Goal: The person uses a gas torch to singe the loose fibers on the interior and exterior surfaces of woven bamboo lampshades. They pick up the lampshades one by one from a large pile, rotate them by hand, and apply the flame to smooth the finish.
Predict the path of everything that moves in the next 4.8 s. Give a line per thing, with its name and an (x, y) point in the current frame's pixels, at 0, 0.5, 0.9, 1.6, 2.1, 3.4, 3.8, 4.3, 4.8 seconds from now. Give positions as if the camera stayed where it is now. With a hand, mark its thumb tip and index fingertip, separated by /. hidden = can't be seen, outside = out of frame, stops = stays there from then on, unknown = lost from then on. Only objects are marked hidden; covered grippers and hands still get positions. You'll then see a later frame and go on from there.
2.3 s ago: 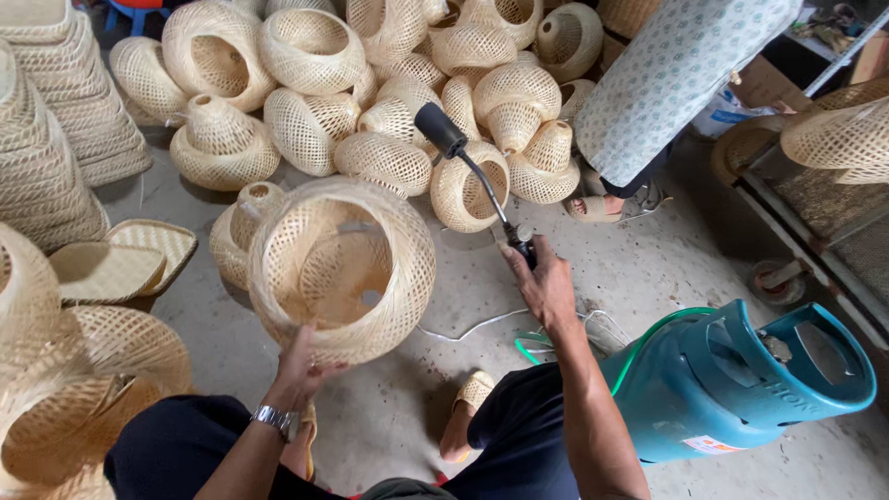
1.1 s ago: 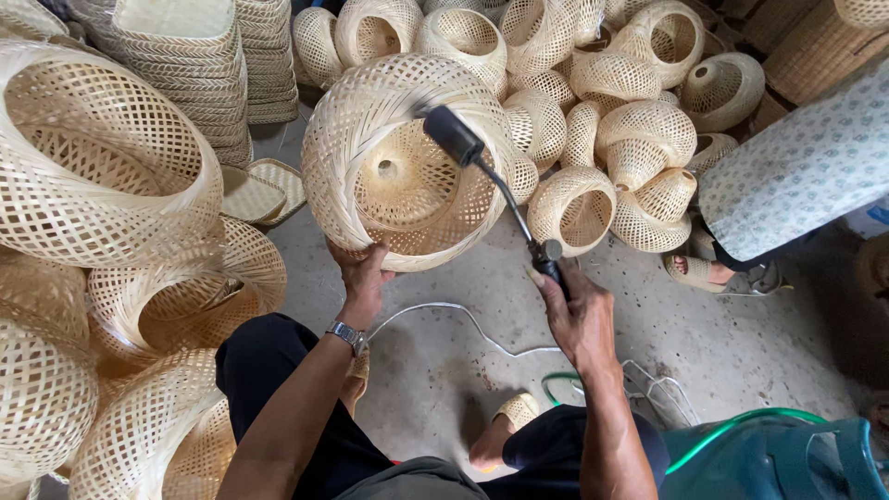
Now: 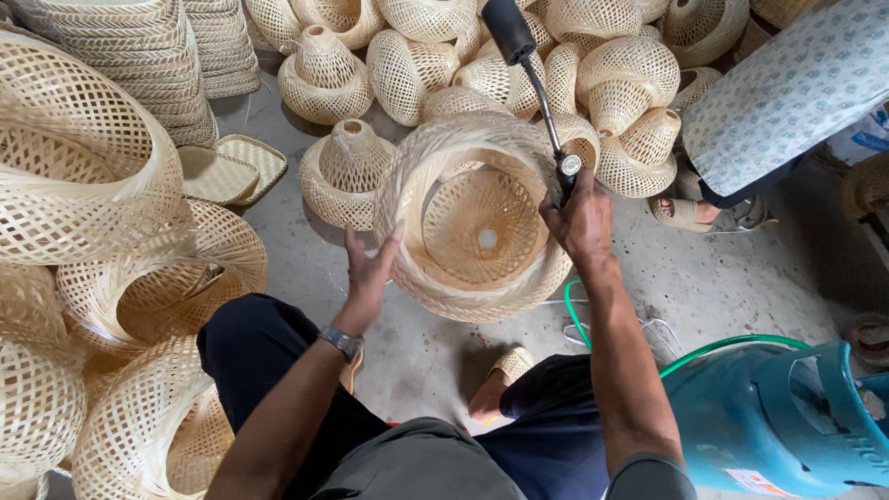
gas torch with black nozzle: (543, 104) (484, 142) (503, 180) (505, 238) (500, 223) (520, 221) (568, 172) (485, 146) (503, 155)
woven bamboo lampshade: (475, 217) (482, 262) (408, 217) (348, 148) (327, 113) (327, 104) (364, 149) (419, 185) (424, 181)
left hand: (402, 235)/(342, 224) (411, 271)/(380, 245) (358, 252)/(328, 248) (349, 243)/(325, 222) (326, 196)/(328, 197) (265, 165)/(289, 168) (288, 157)/(254, 164) (351, 192)/(327, 191) (378, 209)/(322, 213)
right hand: (549, 196)/(573, 184) (526, 211)/(545, 192) (555, 218)/(560, 205) (545, 276)/(554, 265) (534, 276)/(546, 272) (552, 268)/(557, 295) (604, 224)/(603, 249) (515, 211)/(526, 205) (536, 196)/(552, 194)

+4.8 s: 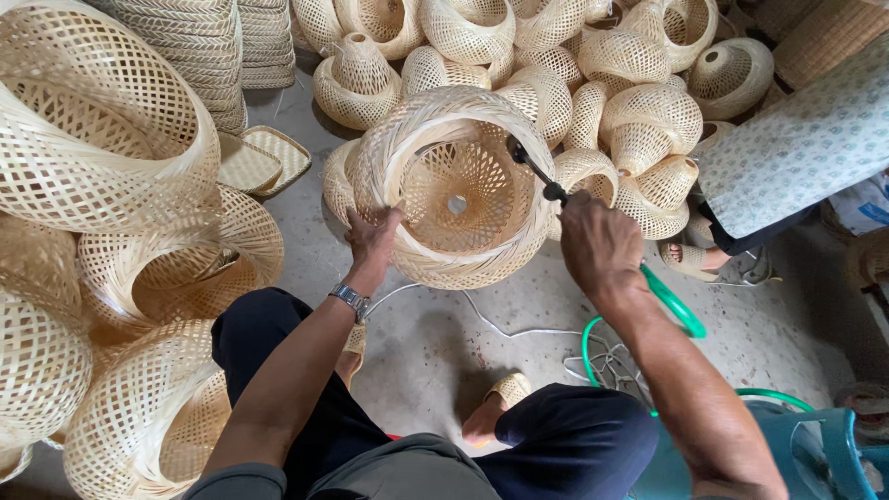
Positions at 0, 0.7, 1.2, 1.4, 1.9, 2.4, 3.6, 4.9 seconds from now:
gas torch with black nozzle: (539, 172) (491, 179) (491, 178) (521, 186) (499, 187) (497, 223) (471, 211) (518, 211)
woven bamboo lampshade: (451, 187) (467, 189) (442, 182) (426, 174) (451, 173) (457, 180) (461, 198) (445, 216)
left hand: (404, 209)/(345, 207) (401, 225)/(379, 234) (400, 224)/(370, 235) (398, 222)/(348, 236) (409, 231)/(352, 231) (410, 230)/(350, 237) (405, 240)/(362, 239) (379, 245)/(371, 252)
right hand: (567, 216)/(583, 217) (523, 232)/(529, 236) (517, 232)/(532, 229) (536, 228)/(559, 224) (514, 230)/(539, 226) (517, 241)/(535, 240) (494, 252)/(510, 251) (542, 269)/(562, 265)

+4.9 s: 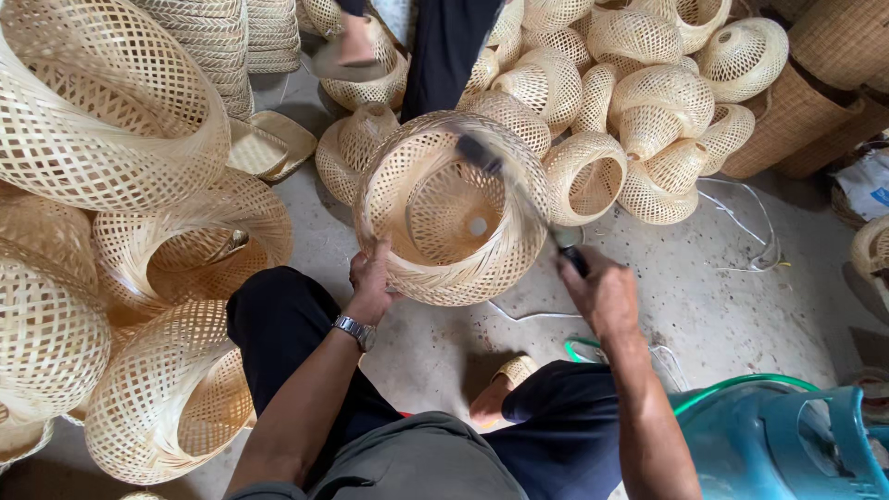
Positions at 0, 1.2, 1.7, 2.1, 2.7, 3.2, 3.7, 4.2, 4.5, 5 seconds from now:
gas torch with black nozzle: (525, 201) (562, 112) (583, 184) (492, 174) (485, 213) (559, 166) (557, 224) (620, 118) (587, 148) (528, 171)
woven bamboo lampshade: (451, 208) (490, 252) (439, 200) (397, 167) (386, 150) (376, 146) (361, 119) (472, 199) (477, 229) (455, 264)
left hand: (387, 237)/(378, 244) (414, 326)/(439, 281) (439, 289)/(445, 266) (424, 264)/(427, 253) (418, 252)/(418, 238) (380, 245)/(382, 233) (380, 238)/(374, 210) (419, 301)/(416, 286) (422, 317)/(431, 288) (493, 204)/(518, 218)
right hand: (549, 259)/(569, 254) (563, 201)/(591, 195) (615, 249)/(628, 252) (520, 214)/(541, 208) (518, 230)/(534, 225) (598, 219)/(600, 222) (593, 276)/(594, 278) (558, 206)/(598, 203) (552, 229)/(584, 229) (515, 254)/(549, 260)

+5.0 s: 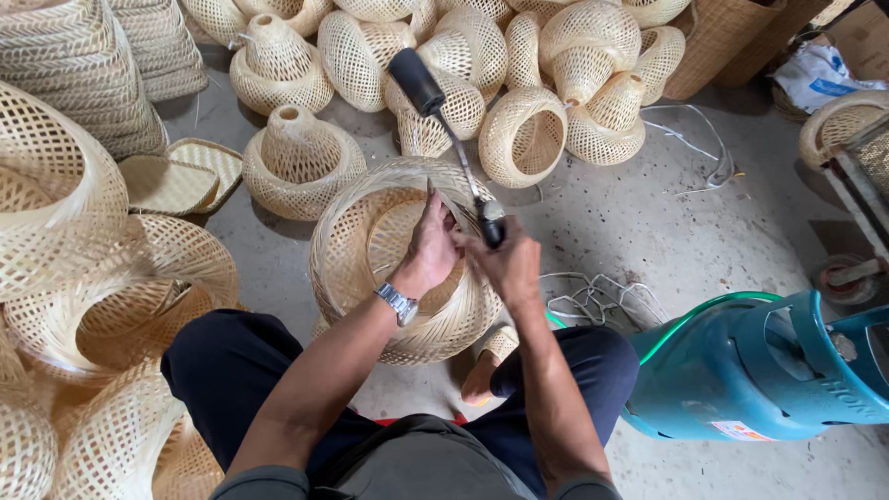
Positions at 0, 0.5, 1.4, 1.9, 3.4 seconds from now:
gas torch with black nozzle: (458, 150) (567, 165) (580, 173) (575, 181) (495, 210)
woven bamboo lampshade: (408, 260) (440, 251) (436, 222) (375, 207) (319, 201)
left hand: (433, 191)/(465, 198) (461, 206)/(469, 202) (441, 191)/(448, 195) (402, 153)/(405, 151) (382, 166)/(369, 151)
right hand: (464, 237)/(501, 235) (534, 241)/(542, 254) (536, 246)/(539, 259) (554, 252)/(558, 268) (532, 257)/(546, 278)

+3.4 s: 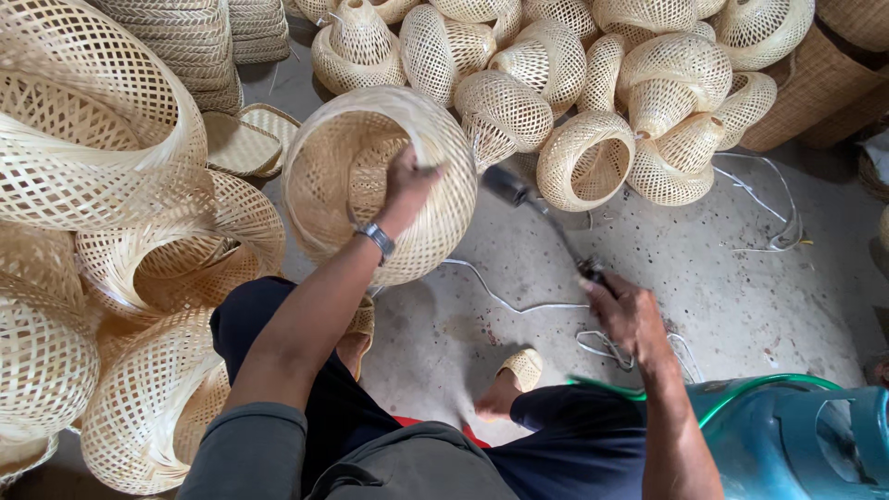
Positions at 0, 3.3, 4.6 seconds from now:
gas torch with black nozzle: (556, 229) hidden (740, 238)
woven bamboo lampshade: (379, 186) outside hidden
woven bamboo lampshade: (388, 151) (388, 151) (348, 166)
left hand: (448, 163)/(437, 146) outside (361, 153)/(339, 125)
right hand: (585, 285)/(594, 308) (591, 187)/(592, 204) (686, 286)/(682, 305)

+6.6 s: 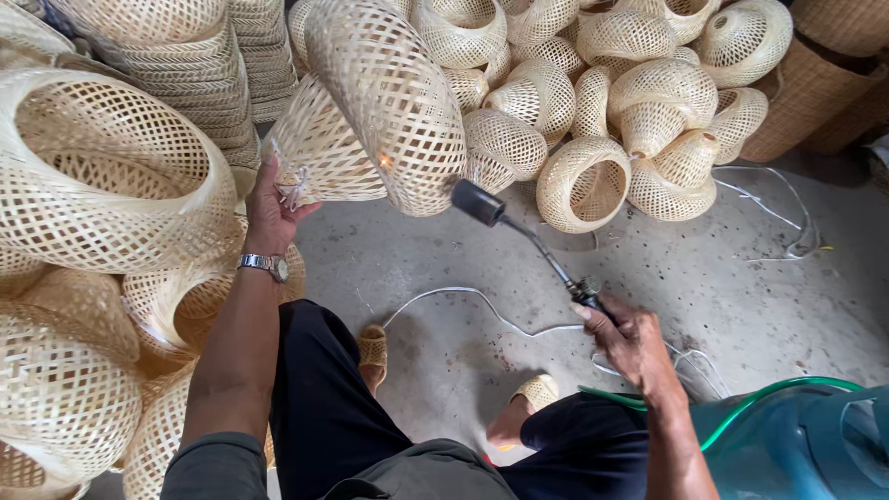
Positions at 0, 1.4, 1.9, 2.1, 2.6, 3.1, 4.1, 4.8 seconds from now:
gas torch with black nozzle: (539, 247) (597, 223) (608, 220) (605, 227) (631, 199) (604, 185) (590, 221) (567, 244)
woven bamboo lampshade: (369, 111) (328, 145) (372, 181) (378, 188) (386, 202) (390, 182) (384, 158) (382, 139)
left hand: (270, 161)/(286, 157) (215, 133)/(263, 111) (234, 145)/(275, 123) (239, 147)/(278, 126) (266, 157)/(282, 142) (333, 194)/(301, 175) (314, 185)/(309, 179) (288, 208)/(320, 201)
right hand: (581, 308)/(587, 308) (648, 290)/(635, 303) (654, 273)/(649, 295) (653, 281)/(644, 298) (683, 264)/(675, 283) (664, 232)/(665, 262) (642, 280)/(636, 289) (604, 304)/(608, 320)

